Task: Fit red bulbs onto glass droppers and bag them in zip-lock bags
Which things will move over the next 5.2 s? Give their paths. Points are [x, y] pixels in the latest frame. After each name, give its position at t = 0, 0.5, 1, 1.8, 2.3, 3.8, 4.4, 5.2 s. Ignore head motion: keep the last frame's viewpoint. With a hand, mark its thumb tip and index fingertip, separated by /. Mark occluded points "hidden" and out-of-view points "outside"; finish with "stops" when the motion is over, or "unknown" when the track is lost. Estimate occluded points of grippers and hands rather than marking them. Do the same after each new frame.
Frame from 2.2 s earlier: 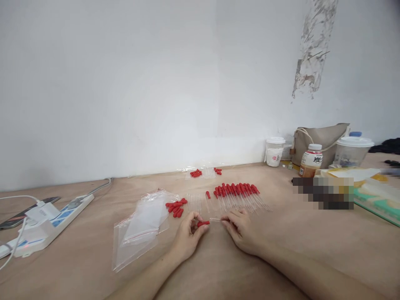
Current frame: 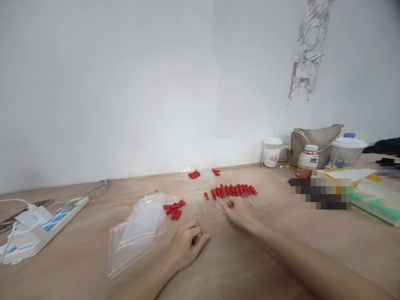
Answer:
glass dropper tube: [222, 205] [212, 206] hidden hidden hidden hidden hidden hidden
red rubber bulb: hidden hidden hidden [173, 213] [203, 231] [207, 231] [206, 230] [209, 195]
glass dropper tube: hidden hidden hidden [212, 202] [233, 209] [220, 229] [216, 230] [213, 205]
left hand: [208, 233]/[199, 245] [207, 236]/[213, 234] [206, 235]/[214, 233] [179, 213]/[174, 215] [203, 230]/[205, 230] [212, 231]/[214, 240] [208, 231]/[214, 230] [207, 233]/[211, 234]
right hand: [225, 202]/[228, 211] [213, 205]/[217, 211] [212, 206]/[213, 208] [216, 205]/[216, 207] [238, 211]/[232, 210] [229, 227]/[222, 231] [224, 232]/[225, 238] [214, 199]/[216, 205]

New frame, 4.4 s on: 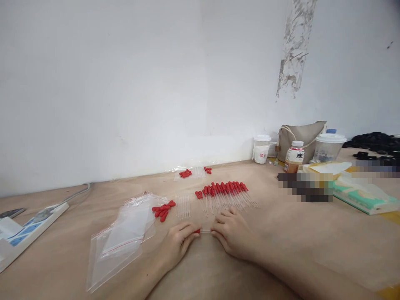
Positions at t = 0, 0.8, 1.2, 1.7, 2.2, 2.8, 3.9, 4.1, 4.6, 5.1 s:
red rubber bulb: [196, 232] [200, 195] [201, 194] hidden hidden hidden hidden hidden hidden hidden
glass dropper tube: [207, 231] [205, 205] hidden hidden hidden hidden hidden hidden hidden hidden
red rubber bulb: hidden hidden hidden hidden [158, 209] [194, 228] [193, 230] [193, 230] [194, 231] [215, 194]
glass dropper tube: hidden hidden hidden hidden [189, 208] [218, 210] [205, 227] [205, 228] [204, 230] [224, 204]
left hand: [198, 233]/[204, 231] [198, 235]/[201, 235] [198, 234]/[201, 235] [198, 234]/[200, 235] [164, 207]/[165, 206] [195, 231]/[202, 225] [198, 230]/[200, 237] [198, 231]/[199, 237] [199, 233]/[200, 237] [196, 232]/[199, 232]
right hand: [215, 233]/[216, 238] [205, 198]/[207, 204] [204, 199]/[210, 204] [188, 202]/[193, 200] [190, 201]/[192, 201] [224, 212]/[218, 212] [212, 224]/[207, 229] [212, 226]/[210, 233] [210, 229]/[210, 236] [228, 205]/[228, 210]

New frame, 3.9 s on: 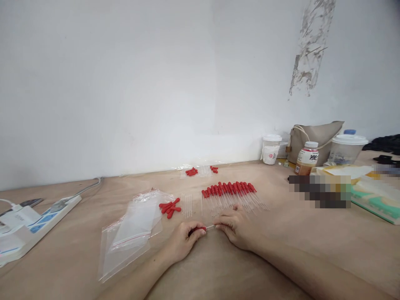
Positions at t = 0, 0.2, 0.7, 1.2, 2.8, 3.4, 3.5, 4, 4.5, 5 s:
red rubber bulb: [200, 228] [200, 228] [201, 229] [223, 193] hidden hidden hidden hidden hidden hidden
glass dropper tube: [212, 226] [212, 227] [211, 229] [232, 204] hidden hidden hidden hidden hidden hidden
red rubber bulb: hidden hidden hidden hidden [177, 206] [191, 209] [193, 213] [196, 221] [199, 219] [202, 229]
glass dropper tube: hidden hidden hidden hidden hidden [216, 208] [215, 210] [212, 218] [211, 219] [214, 227]
left hand: [205, 228]/[207, 236] [205, 229]/[206, 236] [206, 232]/[207, 235] [203, 231]/[205, 231] [180, 208]/[183, 205] [190, 212]/[192, 207] [195, 217]/[197, 208] [202, 223]/[196, 222] [201, 221]/[205, 217] [206, 230]/[209, 233]
right hand: [219, 224]/[214, 228] [220, 225]/[217, 232] [217, 228]/[217, 235] [236, 205]/[235, 210] unknown

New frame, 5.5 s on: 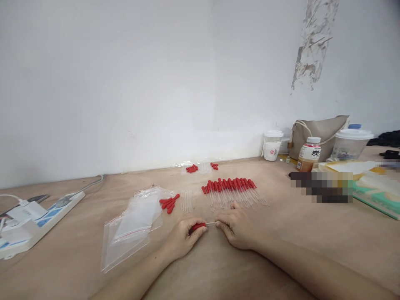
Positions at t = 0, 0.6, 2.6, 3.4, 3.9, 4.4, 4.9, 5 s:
red rubber bulb: [199, 226] [213, 193] hidden hidden hidden hidden hidden hidden
glass dropper tube: [212, 223] [222, 205] hidden hidden hidden hidden hidden hidden
red rubber bulb: hidden hidden [175, 197] [179, 185] [192, 219] [200, 218] [200, 220] [201, 223]
glass dropper tube: hidden hidden hidden [235, 204] [227, 198] [212, 217] [211, 221] [212, 224]
left hand: [205, 227]/[208, 228] [196, 220]/[196, 211] [180, 210]/[179, 210] [182, 187]/[180, 190] [203, 220]/[199, 220] [203, 222]/[205, 219] [204, 222]/[207, 224] [204, 223]/[209, 225]
right hand: [220, 222]/[221, 229] [225, 208]/[227, 215] unknown

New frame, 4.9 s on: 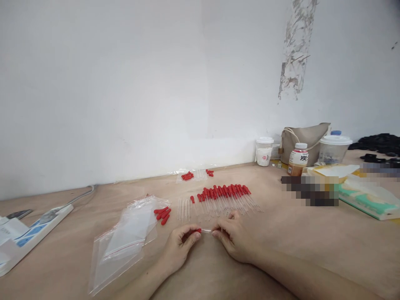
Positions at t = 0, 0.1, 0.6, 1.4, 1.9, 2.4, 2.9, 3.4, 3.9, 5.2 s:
red rubber bulb: [196, 231] [198, 234] [200, 240] [196, 238] [209, 194] [200, 197] hidden hidden hidden hidden
glass dropper tube: [208, 231] [208, 234] [212, 237] [207, 236] [217, 204] [203, 206] hidden hidden hidden hidden
red rubber bulb: hidden hidden hidden hidden hidden hidden hidden [169, 215] [167, 214] [195, 227]
glass dropper tube: hidden hidden hidden hidden hidden hidden hidden [195, 209] [203, 202] [207, 224]
left hand: [200, 232]/[204, 234] [201, 234]/[205, 236] [205, 241]/[208, 246] [201, 239]/[203, 241] [199, 238]/[202, 238] [198, 239]/[202, 240] [167, 222]/[169, 209] [174, 219]/[178, 212] [175, 212]/[172, 215] [198, 228]/[200, 230]
right hand: [216, 232]/[216, 236] [216, 232]/[216, 237] [219, 233]/[218, 240] [214, 235]/[216, 243] [219, 201]/[221, 210] [204, 203]/[207, 210] [190, 207]/[194, 209] [194, 207]/[196, 205] [204, 200]/[206, 205] [216, 225]/[210, 229]

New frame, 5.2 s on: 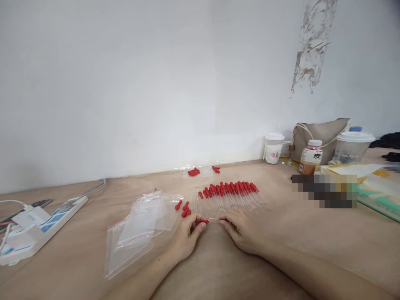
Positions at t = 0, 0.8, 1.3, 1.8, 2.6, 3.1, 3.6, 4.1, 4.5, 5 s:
red rubber bulb: [202, 222] [201, 222] [204, 230] [203, 233] [209, 193] [202, 194] hidden hidden hidden hidden
glass dropper tube: [214, 219] [213, 223] [215, 229] [214, 230] [219, 203] [205, 206] hidden hidden hidden hidden
red rubber bulb: hidden hidden hidden hidden hidden [187, 215] [183, 213] [195, 232] [197, 223] [202, 224]
glass dropper tube: hidden hidden hidden hidden hidden hidden hidden [196, 206] [217, 205] [215, 224]
left hand: [206, 222]/[207, 225] [205, 224]/[208, 227] [209, 231]/[212, 235] [211, 232]/[209, 240] [186, 208]/[183, 216] [189, 220]/[184, 217] [184, 214]/[185, 215] [197, 233]/[197, 234] [200, 224]/[201, 223] [205, 227]/[210, 230]
right hand: [223, 221]/[217, 224] [220, 224]/[216, 230] [222, 227]/[222, 235] [221, 230]/[217, 236] [225, 204]/[227, 213] [208, 204]/[210, 211] [202, 202]/[203, 205] [199, 200]/[200, 202] [221, 205]/[218, 206] [227, 226]/[221, 230]

